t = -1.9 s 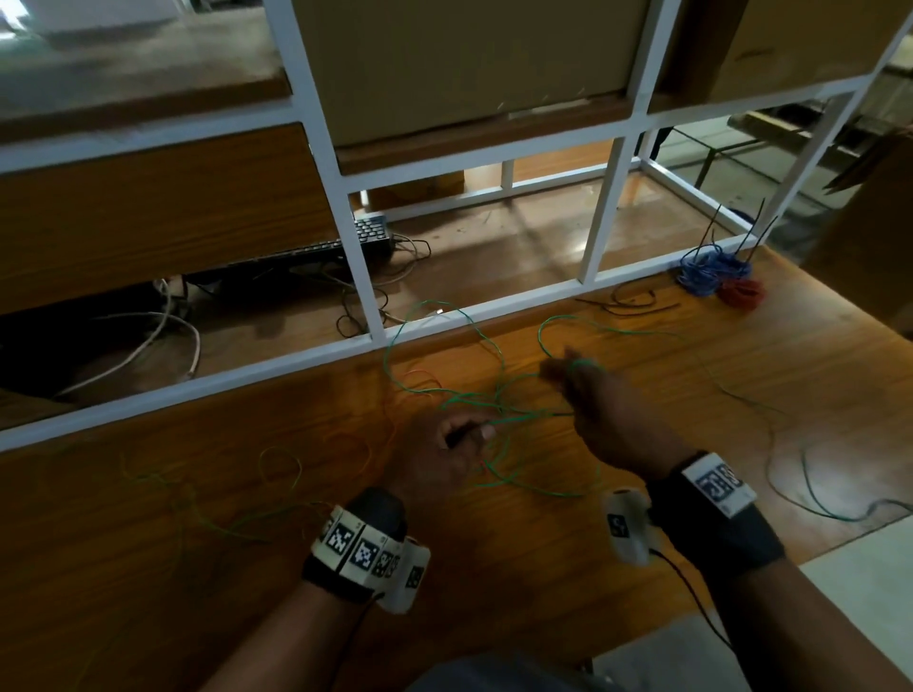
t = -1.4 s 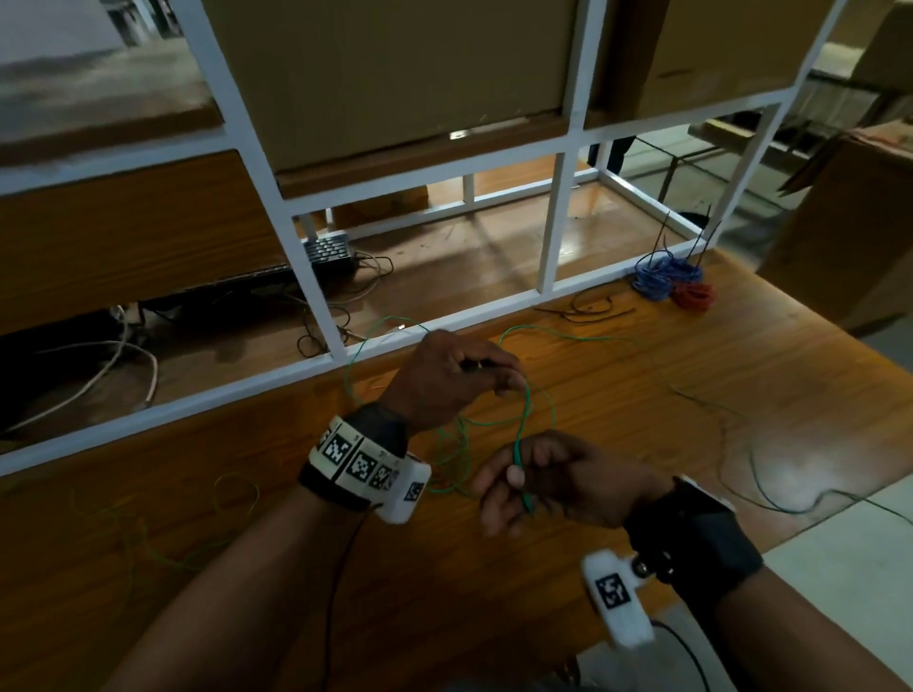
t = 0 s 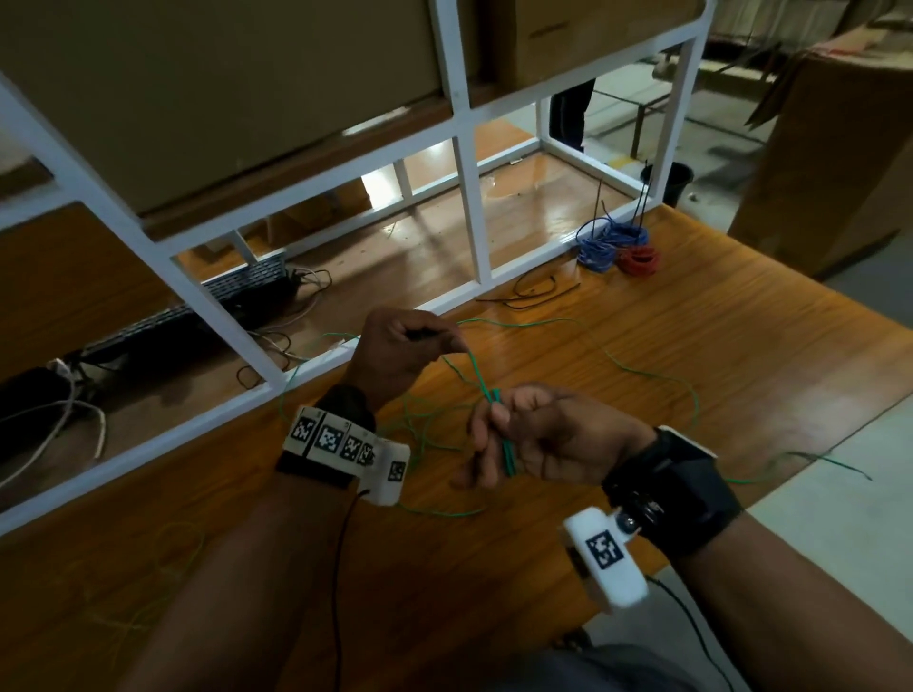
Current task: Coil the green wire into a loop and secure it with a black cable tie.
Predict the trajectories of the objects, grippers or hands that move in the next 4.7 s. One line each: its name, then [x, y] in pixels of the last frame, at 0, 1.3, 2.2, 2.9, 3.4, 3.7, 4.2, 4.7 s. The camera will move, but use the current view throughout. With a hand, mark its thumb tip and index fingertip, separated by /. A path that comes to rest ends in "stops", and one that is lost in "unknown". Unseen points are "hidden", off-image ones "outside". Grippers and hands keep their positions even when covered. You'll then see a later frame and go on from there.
green wire: [498, 421] [505, 362] [507, 406] [510, 322] [525, 397] [545, 276] [512, 341] [490, 362]
left hand: [462, 337]/[463, 337] [489, 318]/[501, 317] [479, 348]/[480, 340] [477, 360]/[485, 356] [494, 349]/[501, 351] [497, 358]/[498, 375] [437, 350]/[460, 365] [461, 355]/[451, 326]
right hand: [486, 417]/[468, 447] [496, 331]/[460, 347] [489, 399]/[476, 437] [501, 321]/[504, 351] [501, 351]/[504, 385] [581, 228]/[553, 232] [498, 358]/[513, 381] [476, 366]/[484, 400]

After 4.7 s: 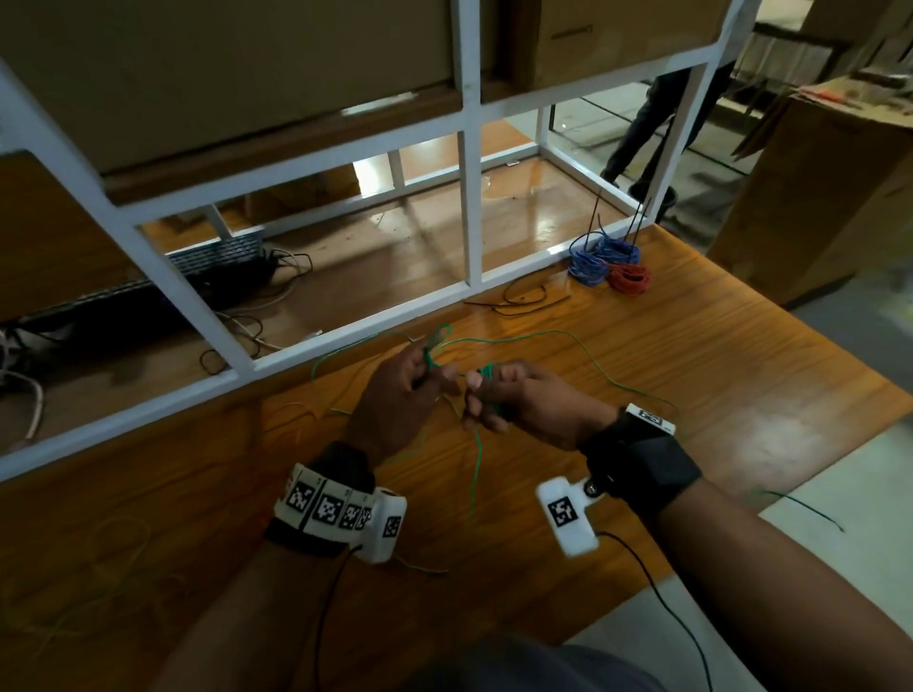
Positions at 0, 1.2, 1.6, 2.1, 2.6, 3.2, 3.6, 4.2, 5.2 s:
green wire: [482, 374] [449, 473] [534, 282] [448, 403] [446, 407] [457, 327] [441, 396] [489, 360] [470, 385]
left hand: [453, 364]/[444, 331] [370, 297]/[382, 314] [426, 394]/[431, 413] [387, 377]/[380, 395] [391, 364]/[393, 344] [435, 424]/[431, 422] [412, 396]/[410, 381] [381, 409]/[367, 466] [383, 355]/[378, 340]
right hand: [468, 377]/[474, 414] [433, 471]/[441, 516] [572, 246]/[546, 234] [430, 422]/[437, 446] [449, 410]/[434, 417] [441, 347]/[437, 358] [426, 422]/[453, 430] [460, 374]/[496, 395] [469, 379]/[450, 391]

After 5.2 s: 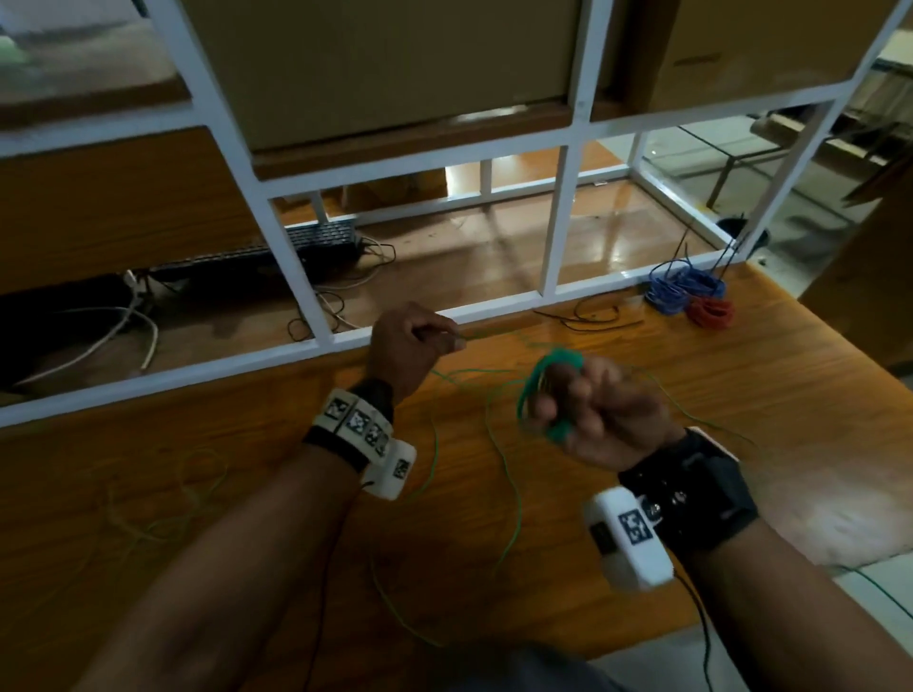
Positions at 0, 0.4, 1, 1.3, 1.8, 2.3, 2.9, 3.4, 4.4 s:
green wire: [546, 382] [651, 254] [524, 409] [532, 387] [549, 330] [557, 351] [513, 367] [515, 391] [504, 457]
left hand: [461, 344]/[459, 329] [496, 425]/[514, 416] [434, 317]/[447, 310] [442, 326]/[454, 314] [481, 427]/[472, 412] [443, 437]/[425, 438] [489, 452]/[472, 434] [477, 445]/[469, 429] [441, 391]/[436, 384]
right hand: [555, 372]/[538, 379] [687, 221]/[674, 204] [525, 442]/[516, 449] [528, 411]/[511, 416] [515, 345]/[513, 345] [535, 382]/[529, 391] [523, 319]/[499, 322] [502, 438]/[501, 423] [496, 475]/[499, 491]

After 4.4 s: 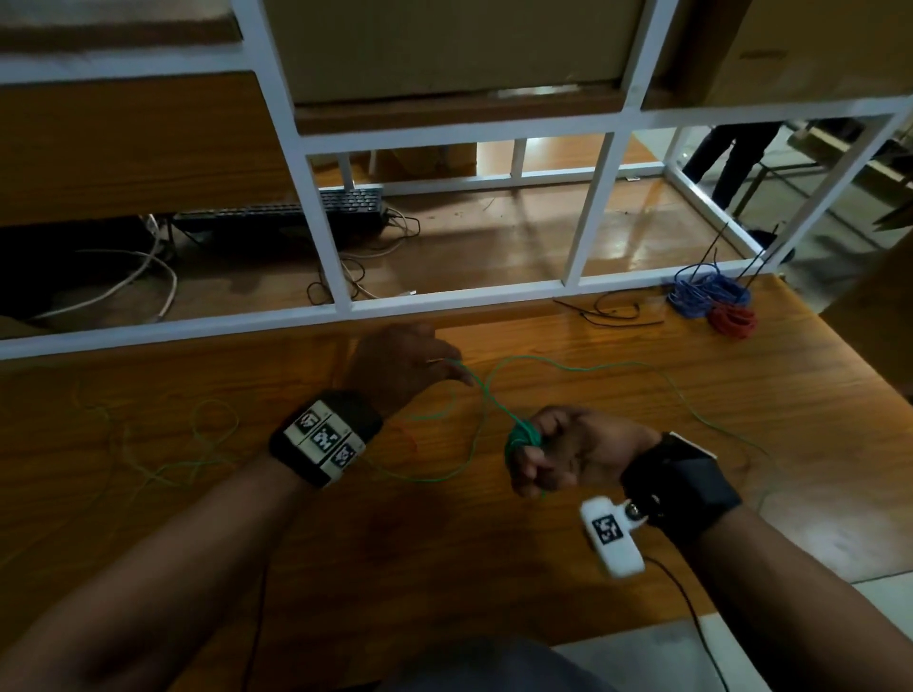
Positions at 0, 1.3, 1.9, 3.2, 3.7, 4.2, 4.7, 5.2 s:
green wire: [522, 437] [538, 327] [607, 331] [636, 241] [494, 408] [598, 293] [529, 384] [501, 402]
left hand: [466, 366]/[459, 359] [517, 336]/[534, 338] [511, 355]/[514, 357] [474, 358]/[483, 353] [449, 336]/[452, 340] [464, 389]/[473, 397] [433, 349]/[442, 366] [488, 325]/[490, 336]
right hand: [514, 453]/[516, 469] [558, 282]/[519, 300] [566, 349]/[568, 350] [604, 227]/[586, 235] [491, 408]/[494, 440] [601, 276]/[583, 253] [509, 416]/[529, 415] [501, 403]/[488, 425]

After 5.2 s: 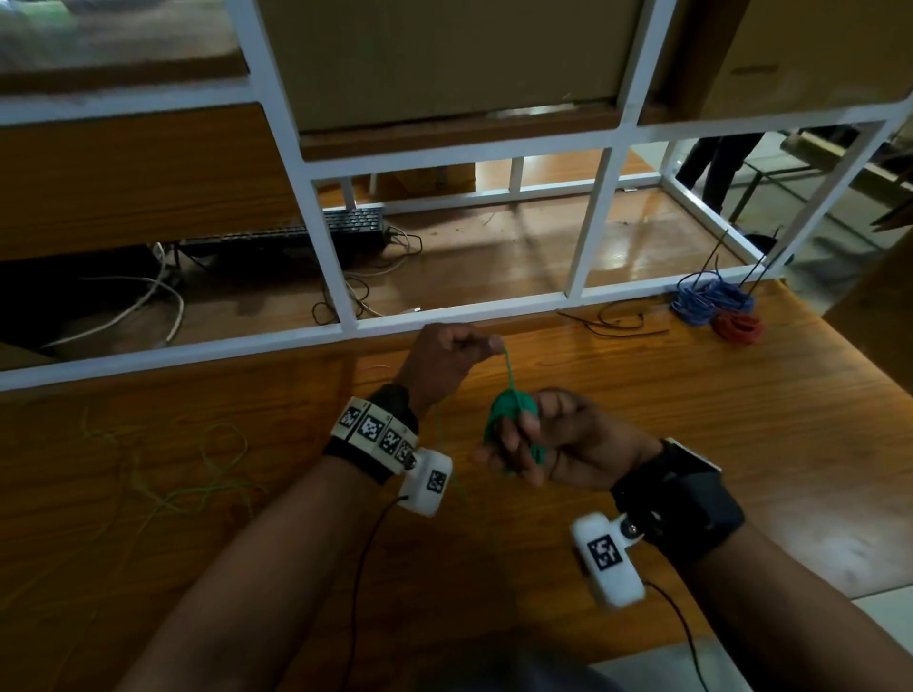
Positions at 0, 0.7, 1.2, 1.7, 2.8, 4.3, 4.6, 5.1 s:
green wire: [512, 419] [574, 391] [589, 432] [607, 399] [651, 384] [586, 470] [628, 419] [603, 447]
left hand: [496, 342]/[498, 353] [497, 389]/[504, 389] [571, 389]/[586, 389] [551, 428]/[551, 424] [562, 457]/[564, 468] [564, 400]/[564, 405] [621, 429]/[621, 430] [590, 436]/[590, 430]
right hand: [513, 422]/[501, 444] [556, 408]/[550, 430] [605, 411]/[557, 430] [574, 412]/[579, 446] [623, 376]/[597, 407] [567, 485]/[568, 519] [647, 400]/[606, 397] [575, 469]/[586, 482]

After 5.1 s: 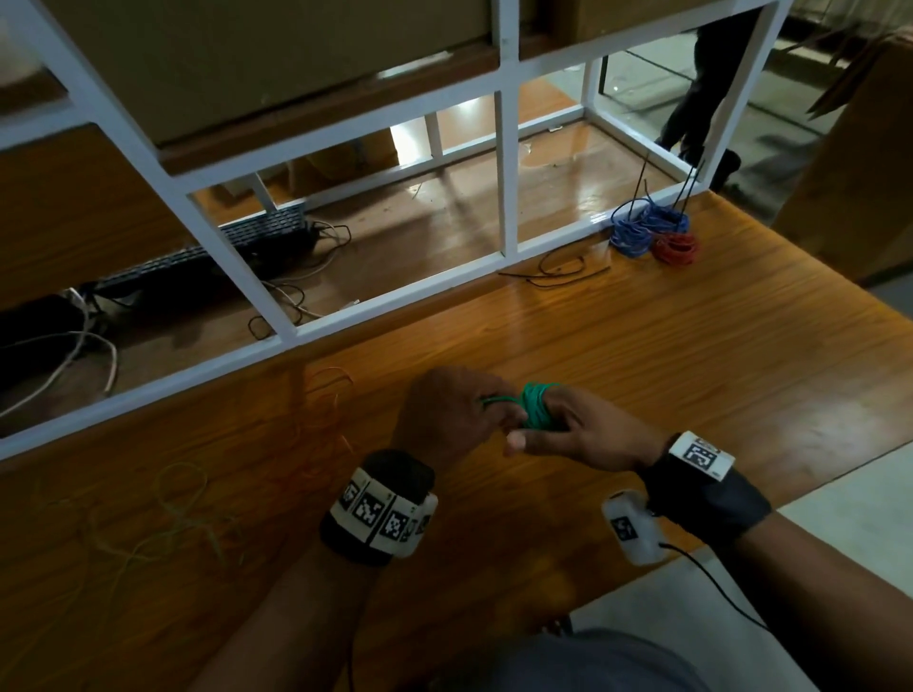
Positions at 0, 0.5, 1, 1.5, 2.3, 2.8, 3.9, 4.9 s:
green wire: [536, 405] [553, 426] [567, 403] [550, 397] [489, 371] [475, 415] [599, 320] [496, 301]
left hand: [521, 397]/[522, 391] [534, 390]/[561, 376] [556, 374]/[567, 404] [533, 365]/[537, 401] [476, 350]/[474, 364] [449, 385]/[475, 406] [585, 279]/[579, 308] [477, 294]/[475, 297]
right hand: [510, 435]/[530, 443] [547, 415]/[561, 458] [566, 332]/[554, 399] [540, 326]/[534, 388] [493, 352]/[488, 358] [489, 381]/[482, 376] [590, 297]/[580, 296] [565, 270]/[578, 283]

